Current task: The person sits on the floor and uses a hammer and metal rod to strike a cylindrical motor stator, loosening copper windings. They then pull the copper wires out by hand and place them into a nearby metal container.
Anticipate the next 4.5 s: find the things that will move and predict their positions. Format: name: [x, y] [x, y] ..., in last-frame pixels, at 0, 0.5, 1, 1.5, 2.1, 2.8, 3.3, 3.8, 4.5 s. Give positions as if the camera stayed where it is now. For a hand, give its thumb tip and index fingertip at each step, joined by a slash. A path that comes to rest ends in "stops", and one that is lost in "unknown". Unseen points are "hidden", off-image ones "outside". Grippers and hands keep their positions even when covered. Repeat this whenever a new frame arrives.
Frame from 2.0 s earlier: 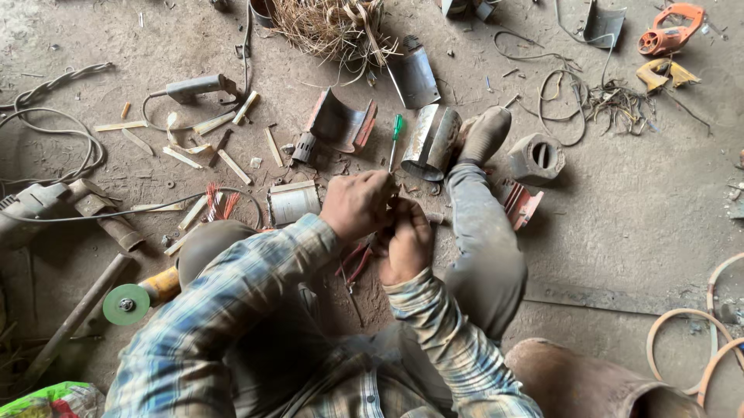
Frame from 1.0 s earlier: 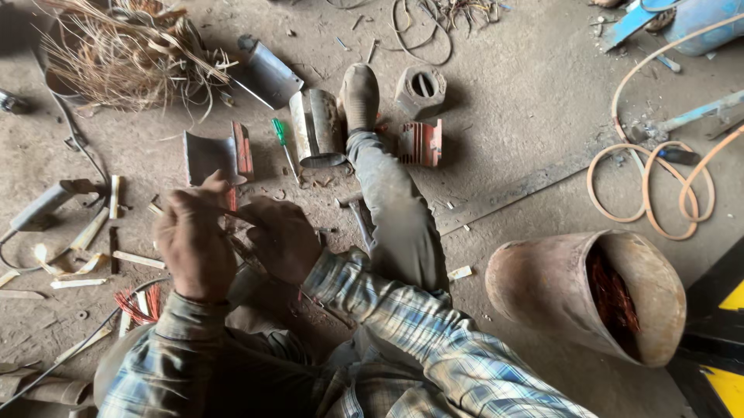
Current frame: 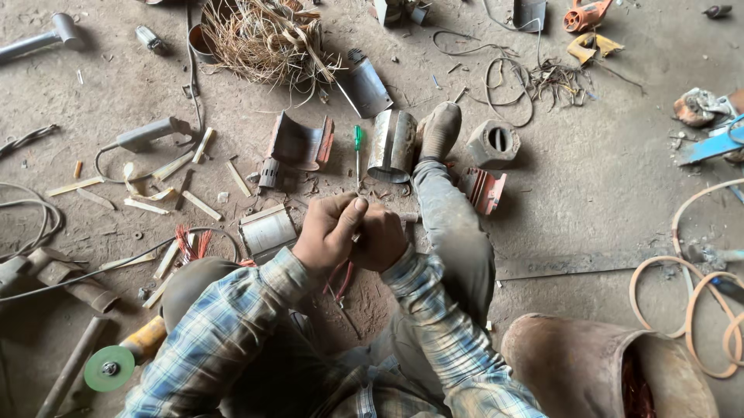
cylindrical motor stator: [267, 230] [267, 230] [267, 230] [267, 230] [267, 230] [267, 230] [267, 230] [246, 257] [240, 246]
small bundle of copper wire: [357, 232] [347, 232] [338, 232] [357, 228] [374, 213] hidden hidden hidden hidden
large tuft of copper windings: [194, 245] [194, 245] [194, 245] [194, 245] [194, 245] [194, 245] [194, 245] [194, 273] [211, 274]
left hand: [362, 203]/[357, 226] [343, 184]/[332, 201] [296, 177]/[311, 207] [301, 172]/[316, 207] [338, 180]/[366, 177] [460, 154]/[461, 137] [176, 230]/[181, 218] [229, 285]/[226, 290] [259, 276]/[246, 284]
right hand: [336, 232]/[340, 224] [320, 237]/[317, 240] [331, 232]/[333, 228] [340, 234]/[345, 223] [389, 251]/[377, 246] [692, 394]/[738, 398] [462, 224]/[478, 201] [252, 253]/[257, 230] [240, 246]/[248, 226]

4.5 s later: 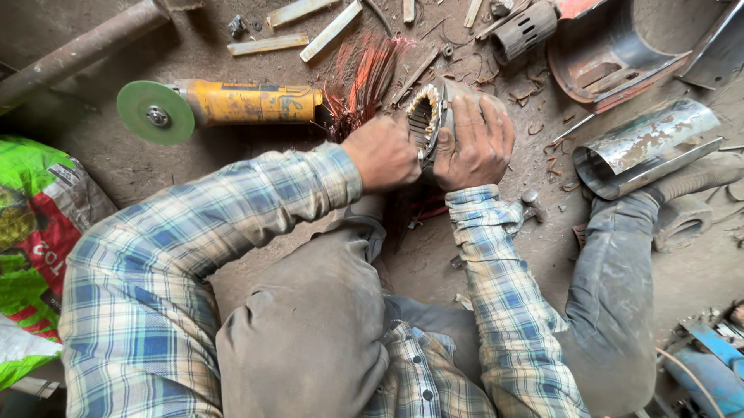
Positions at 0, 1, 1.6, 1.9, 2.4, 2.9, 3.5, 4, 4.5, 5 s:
cylindrical motor stator: [444, 125] [459, 138] [456, 154] [454, 163] [451, 180] stops
small bundle of copper wire: hidden [445, 81] [685, 288] [672, 360] [670, 272] [668, 196] [597, 264] [564, 292] [533, 319] [501, 346]
large tuft of copper windings: [358, 99] [395, 208] stops
left hand: [414, 160]/[388, 149] [340, 157]/[357, 140] [588, 316]/[569, 302] [657, 370]/[605, 332] [702, 343]/[654, 325] [679, 261]/[646, 258] [535, 310]/[651, 354] [500, 305]/[523, 297] [444, 246]/[435, 231] [472, 325]/[477, 356]
right hand: [443, 124]/[460, 96] [470, 130]/[488, 100] [639, 354]/[655, 332] [691, 379]/[704, 340] [571, 234]/[567, 228] [634, 219]/[578, 188] [547, 293]/[523, 285] [422, 268]/[412, 255] [455, 213]/[462, 192] [515, 327]/[551, 332]

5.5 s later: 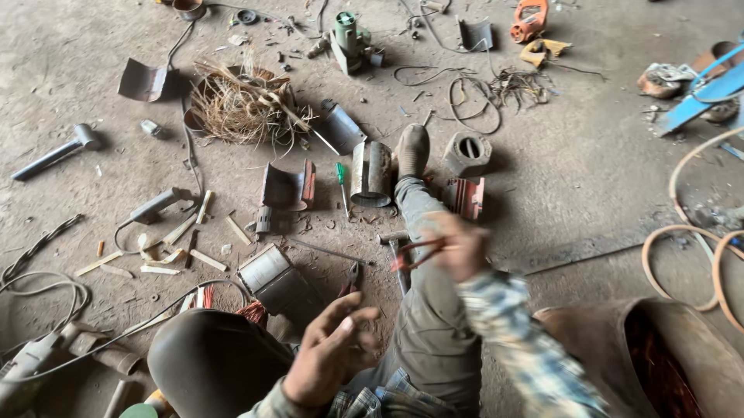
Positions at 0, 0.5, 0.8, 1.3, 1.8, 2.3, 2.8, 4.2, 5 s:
cylindrical motor stator: [267, 274] [267, 274] [267, 274] [267, 274] [239, 284] [236, 283] [231, 281] [240, 280] [261, 290]
small bundle of copper wire: [418, 252] [660, 319] hidden hidden hidden hidden hidden hidden hidden
large tuft of copper windings: [249, 313] [249, 313] [249, 313] [245, 347] [214, 319] [219, 303] [214, 308] [260, 332] [259, 330]
left hand: [343, 315]/[362, 296] [212, 309]/[228, 291] [152, 291]/[172, 280] [233, 325]/[238, 327] [250, 316]/[242, 319] [254, 305]/[239, 323] [244, 309]/[233, 333] [237, 296]/[229, 313] [240, 333]/[257, 320]
right hand: [426, 219]/[431, 211] [670, 340]/[676, 339] [647, 284]/[680, 268] [293, 279]/[284, 257] [248, 284]/[249, 260] [247, 284]/[247, 258] [245, 288]/[245, 261] [250, 279]/[242, 261] [262, 270]/[258, 255]

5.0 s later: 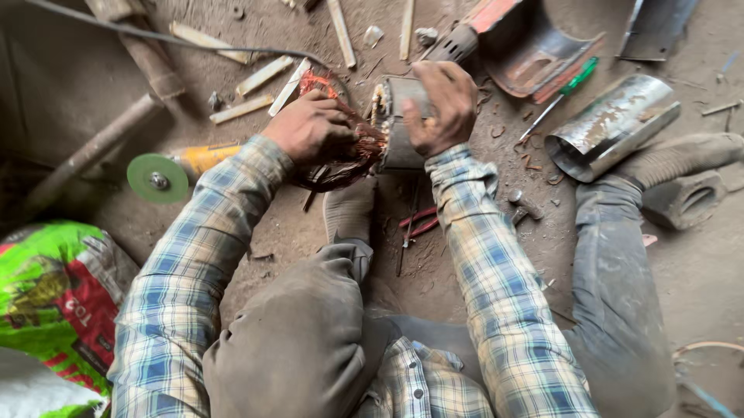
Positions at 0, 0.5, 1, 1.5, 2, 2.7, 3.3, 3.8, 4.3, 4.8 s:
cylindrical motor stator: [403, 123] [456, 90] [463, 82] [451, 72] [462, 88] [475, 88] [473, 90] [480, 92] [474, 88] [463, 91]
metal hammer: [520, 212] [520, 212] [520, 212] [520, 212] [520, 212] [606, 177] [608, 165] [586, 155] [575, 159] [574, 159]
large tuft of copper windings: [349, 142] [460, 102] stops
left hand: [333, 133]/[355, 132] [383, 112]/[398, 73] [422, 114]/[445, 38] [452, 78]/[448, 25] [470, 75]/[466, 39] [491, 69]/[486, 37] [486, 75]/[481, 43] [492, 77]/[487, 46] [484, 77]/[476, 47] [476, 76]/[471, 50]
right hand: [411, 91]/[418, 66] [509, 171]/[513, 160] [476, 124]/[483, 110] [438, 129]/[459, 95] [492, 121]/[491, 121] [513, 150]/[516, 145] [498, 151]/[516, 114] [487, 153]/[501, 114] [481, 159]/[489, 119] [474, 158]/[498, 131]

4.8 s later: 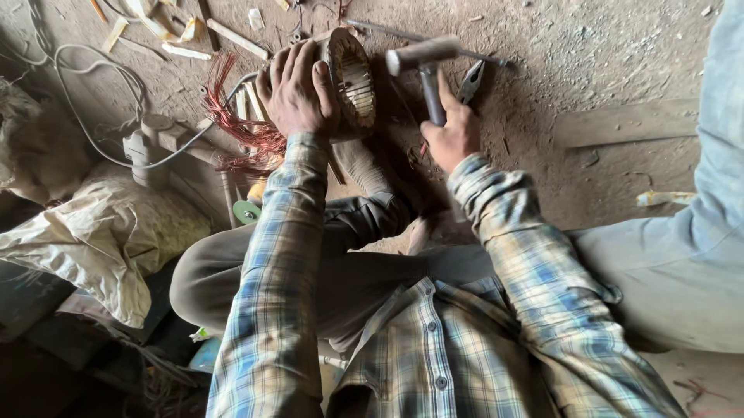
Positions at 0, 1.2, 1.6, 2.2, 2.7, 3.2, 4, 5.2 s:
metal hammer: [430, 84] [385, 117] [393, 110] [395, 117] [428, 114] [413, 125] [415, 103] [564, 43]
left hand: [321, 67]/[311, 43] [315, 57]/[305, 40] [314, 53]/[305, 38] [313, 48]/[304, 34] [309, 48]/[302, 33] [309, 46]/[299, 34] [314, 46]/[307, 33] [315, 43]/[310, 35]
right hand: [435, 130]/[451, 75] [391, 150]/[405, 99] [399, 151]/[409, 103] [398, 163]/[414, 116] [408, 148]/[438, 104] [405, 162]/[424, 113] [402, 146]/[423, 96] [473, 72]/[472, 82]

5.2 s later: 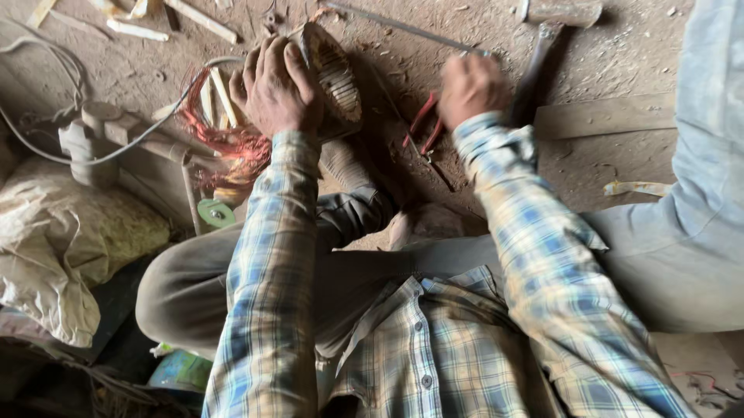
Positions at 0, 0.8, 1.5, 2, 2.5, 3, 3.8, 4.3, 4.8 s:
cylindrical motor stator: [320, 81] [335, 94] [367, 85] stops
metal hammer: [543, 44] [543, 44] [571, 33] [564, 43] [665, 101] [600, 98] [570, 98] [566, 103] [542, 107]
short thin metal rod: hidden [428, 54] [448, 16] [444, 39] [457, 46] [459, 60] [461, 78] [462, 80] [455, 82]
left hand: [288, 47]/[282, 37] [338, 32]/outside [423, 60]/[435, 50] [421, 60]/[429, 54] [429, 67]/[437, 59] [431, 73]/[443, 62] [436, 90]/[447, 88] [431, 92]/[443, 87] [426, 87]/[439, 85]
right hand: [456, 68]/[455, 78] [476, 66]/[474, 73] [532, 63]/[575, 41] [549, 52]/[580, 22] [629, 95]/[648, 78] [564, 124]/[597, 66] [544, 127]/[584, 70] [545, 131]/[588, 78] [532, 130]/[576, 74]

